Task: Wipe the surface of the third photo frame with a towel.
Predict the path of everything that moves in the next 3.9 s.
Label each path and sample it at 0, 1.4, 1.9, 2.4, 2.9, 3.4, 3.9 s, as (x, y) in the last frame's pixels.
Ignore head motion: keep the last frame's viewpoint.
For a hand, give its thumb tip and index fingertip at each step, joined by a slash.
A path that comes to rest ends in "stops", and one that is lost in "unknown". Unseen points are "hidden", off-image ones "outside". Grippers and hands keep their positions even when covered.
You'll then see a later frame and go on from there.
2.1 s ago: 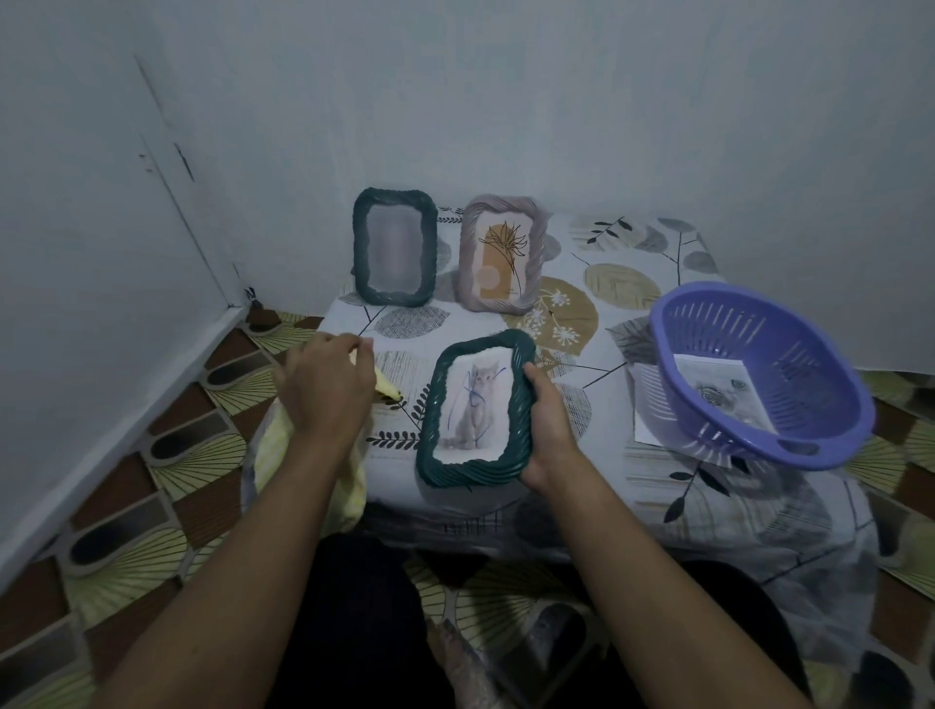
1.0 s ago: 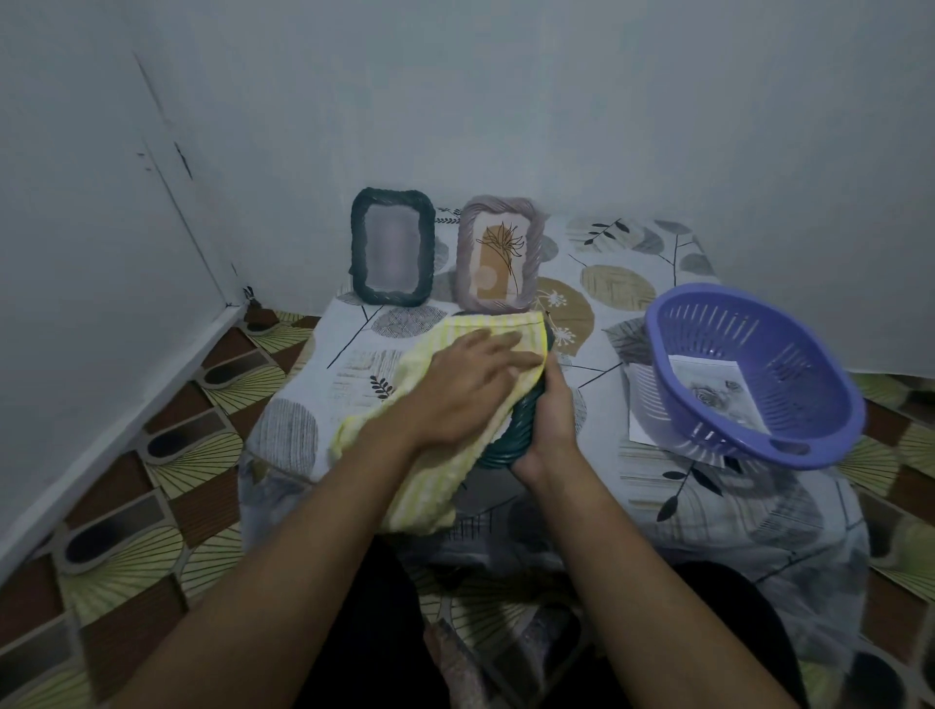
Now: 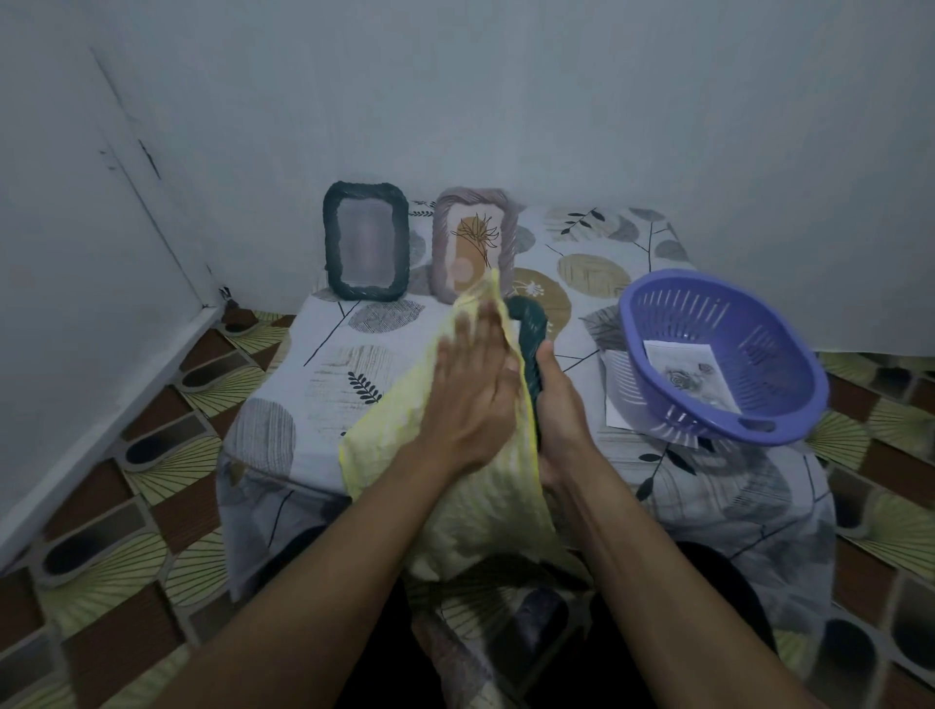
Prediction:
green photo frame with cat picture: (529, 351) (551, 337) (529, 336) (539, 376) (548, 333) (547, 326) (544, 359)
yellow striped towel: (459, 453) (478, 471) (471, 455) (467, 463) (486, 462) (485, 462) (469, 460)
left hand: (510, 357)/(494, 303) (534, 389)/(525, 328) (503, 326)/(471, 288) (491, 365)/(473, 322) (526, 411)/(538, 372) (548, 424)/(535, 368) (522, 388)/(492, 339)
right hand: (543, 343)/(493, 345) (555, 348)/(516, 348) (542, 336)/(503, 342) (599, 342)/(542, 337) (595, 353)/(544, 351) (597, 354)/(545, 352) (573, 355)/(523, 357)

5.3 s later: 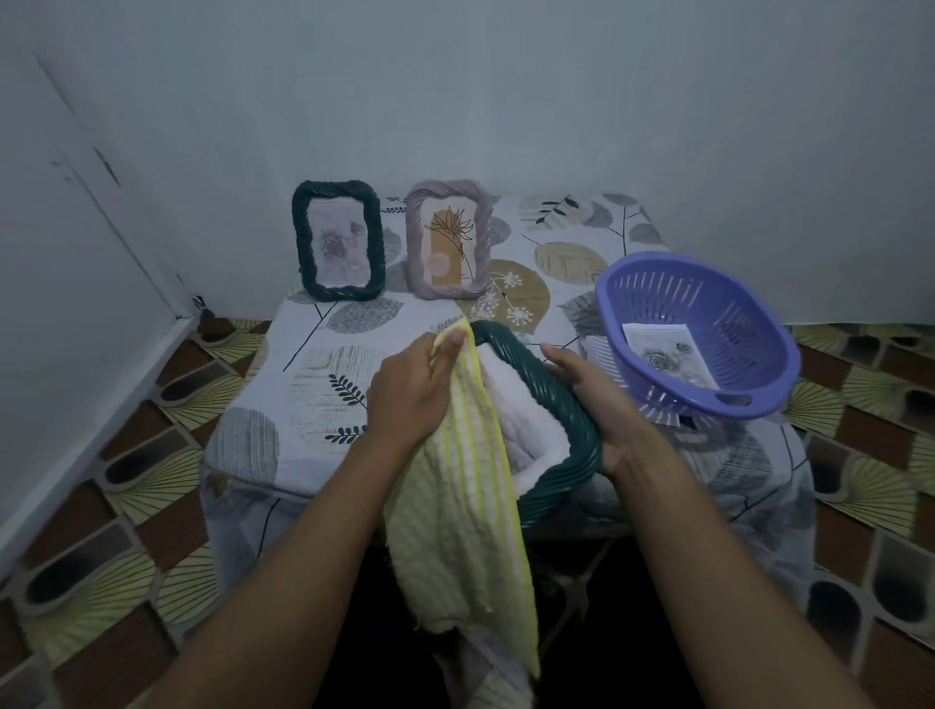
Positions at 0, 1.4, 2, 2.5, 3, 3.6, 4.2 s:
green photo frame with cat picture: (526, 424) (543, 368) (533, 366) (525, 364) (535, 360) (522, 371) (513, 386)
yellow striped towel: (460, 490) (474, 449) (462, 450) (434, 452) (455, 459) (441, 450) (436, 447)
left hand: (455, 329)/(436, 374) (520, 340)/(536, 297) (507, 329)/(501, 281) (475, 350)/(447, 318) (457, 334)/(429, 293) (458, 328)/(438, 288) (462, 338)/(446, 297)
right hand: (536, 345)/(502, 369) (542, 322)/(497, 334) (534, 312)/(488, 335) (588, 322)/(552, 328) (610, 331)/(563, 325) (591, 334)/(550, 339) (576, 346)/(540, 352)

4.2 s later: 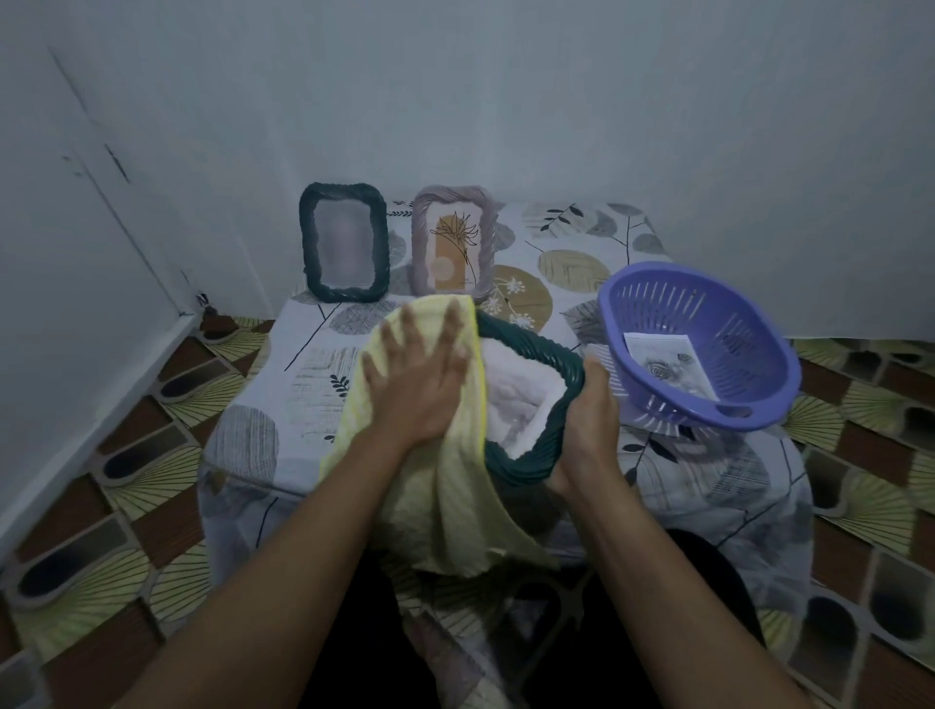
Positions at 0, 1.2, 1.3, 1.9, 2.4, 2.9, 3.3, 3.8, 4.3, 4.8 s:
green photo frame with cat picture: (514, 392) (579, 358) (559, 367) (510, 388) (506, 389) (559, 370) (508, 384) (545, 399) (531, 411) (507, 355)
yellow striped towel: (435, 450) (476, 454) (468, 446) (436, 464) (438, 451) (459, 463) (435, 458) (452, 447) (434, 456) (454, 473)
left hand: (465, 343)/(450, 301) (537, 414)/(551, 358) (514, 403)/(520, 349) (470, 337)/(420, 308) (453, 354)/(430, 308) (534, 411)/(518, 346) (459, 342)/(416, 300) (504, 409)/(521, 351) (497, 364)/(495, 322) (444, 330)/(435, 323)
right hand: (578, 353)/(542, 358) (608, 316)/(574, 330) (605, 327)/(571, 336) (568, 337)/(532, 355) (574, 343)/(537, 359) (572, 344)/(538, 361) (571, 340)/(532, 350) (571, 333)/(531, 352) (551, 334)/(521, 361) (563, 325)/(511, 323)

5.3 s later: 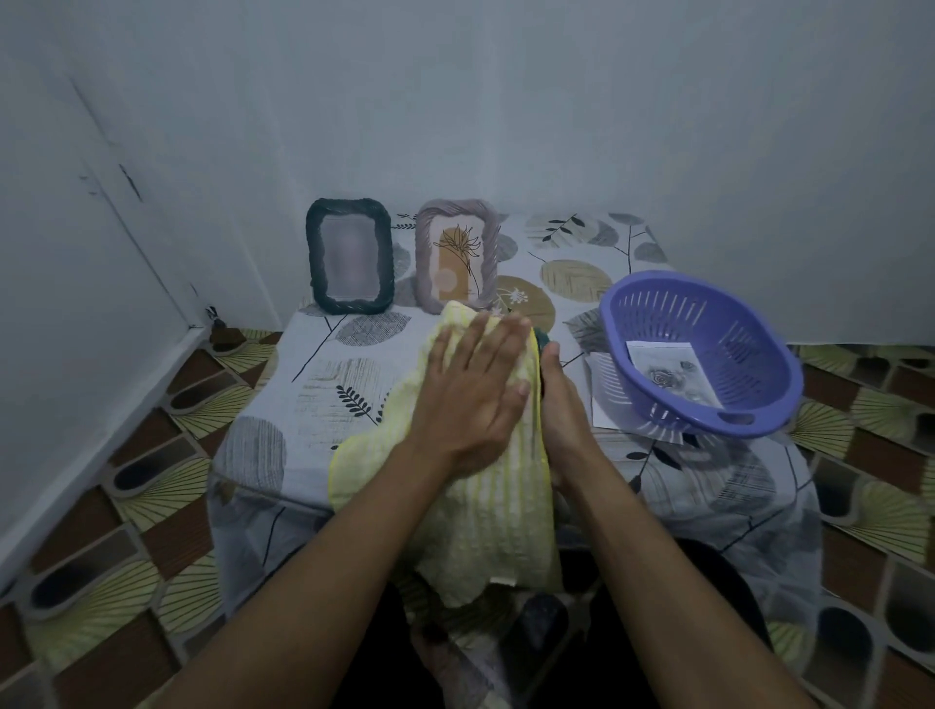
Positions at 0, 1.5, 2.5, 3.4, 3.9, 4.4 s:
green photo frame with cat picture: (541, 342) (520, 365) (499, 373) (514, 370) (497, 390) (494, 398)
yellow striped towel: (467, 460) (448, 482) (335, 442) (318, 433) stops
left hand: (518, 377)/(519, 321) (427, 351)/(421, 326) (386, 382)/(388, 376) (483, 348)/(484, 322) (464, 350)/(461, 349) (503, 388)/(467, 371)
right hand: (548, 342)/(504, 349) (606, 342)/(569, 345) (583, 354)/(548, 352) (561, 378)/(531, 377) (565, 355)/(522, 362) (540, 376)/(517, 373)

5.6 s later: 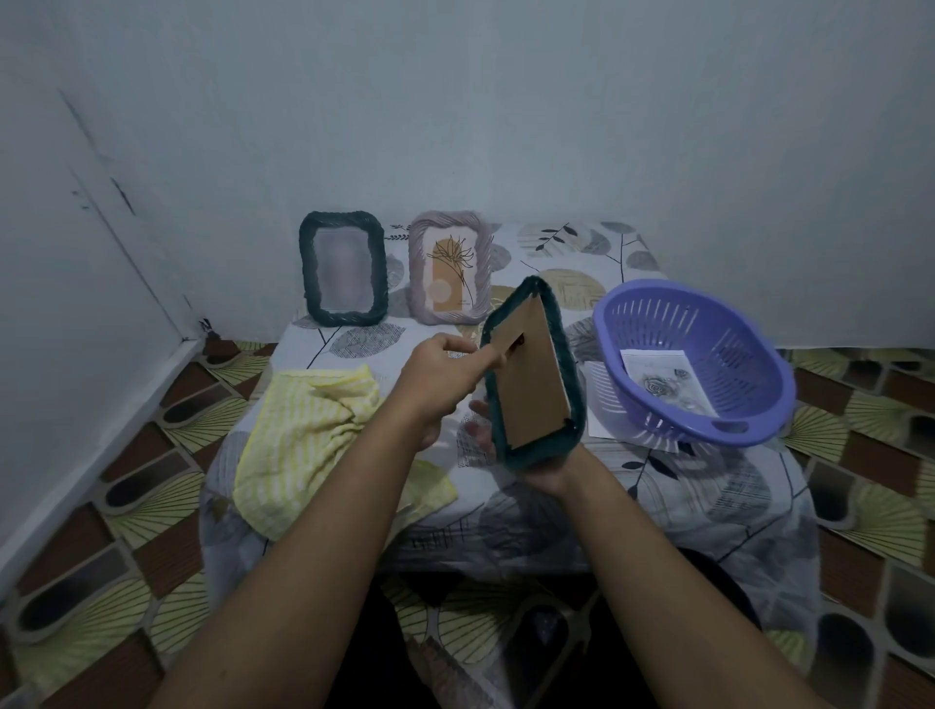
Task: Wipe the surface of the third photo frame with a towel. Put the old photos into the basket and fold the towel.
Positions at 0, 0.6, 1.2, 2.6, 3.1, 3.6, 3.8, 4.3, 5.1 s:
green photo frame with cat picture: (532, 371) (521, 352) (520, 327) (554, 267) stops
old rose photo print: (603, 405) (603, 405) (603, 405) (603, 405) (603, 405) (603, 405) (603, 405) (603, 405) (624, 416)
left hand: (506, 352)/(484, 352) (471, 352)/(451, 373) (468, 302)/(509, 311) (510, 255)/(536, 263) (504, 256)/(532, 265) (503, 257)/(519, 277) (503, 262)/(516, 281) (570, 378)/(575, 376) (606, 376)/(590, 373)
right hand: (509, 396)/(485, 401) (554, 362)/(535, 353) (574, 333)/(572, 313) (588, 272)/(594, 251) (579, 281)/(592, 249) (576, 278)/(592, 247) (568, 281)/(573, 261) (605, 327)/(617, 330) (609, 350)/(622, 366)

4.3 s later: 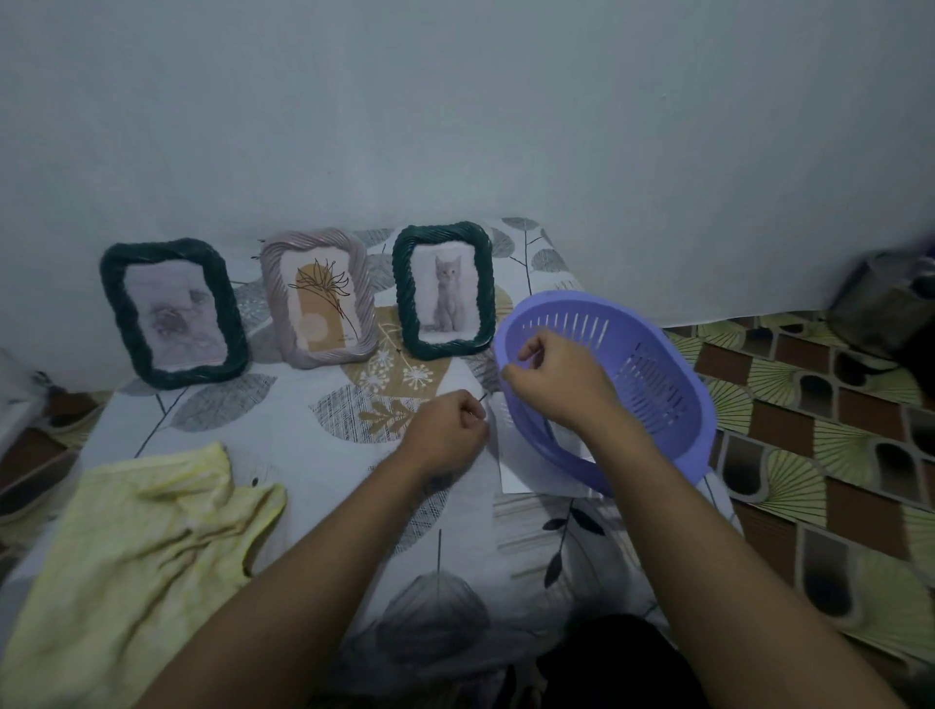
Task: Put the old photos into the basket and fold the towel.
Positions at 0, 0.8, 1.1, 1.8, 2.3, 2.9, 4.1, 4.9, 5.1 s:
old rose photo print: (526, 450) (542, 454) (519, 437) (395, 437) (386, 468) (406, 448) (555, 347) (601, 409) (601, 411)
left hand: (476, 422)/(482, 418) (518, 411)/(503, 403) (486, 406)/(469, 380) (366, 439)/(364, 427) (362, 415)/(365, 426) (379, 436)/(383, 424) (518, 339)/(524, 327) (568, 349)/(579, 362) (561, 346)/(571, 361)
right hand: (505, 365)/(520, 365) (513, 393)/(531, 406) (522, 395)/(547, 415) (411, 493)/(418, 424) (432, 459)/(423, 459) (431, 448)/(427, 423) (595, 340)/(579, 327) (606, 384)/(612, 377) (604, 388)/(613, 374)

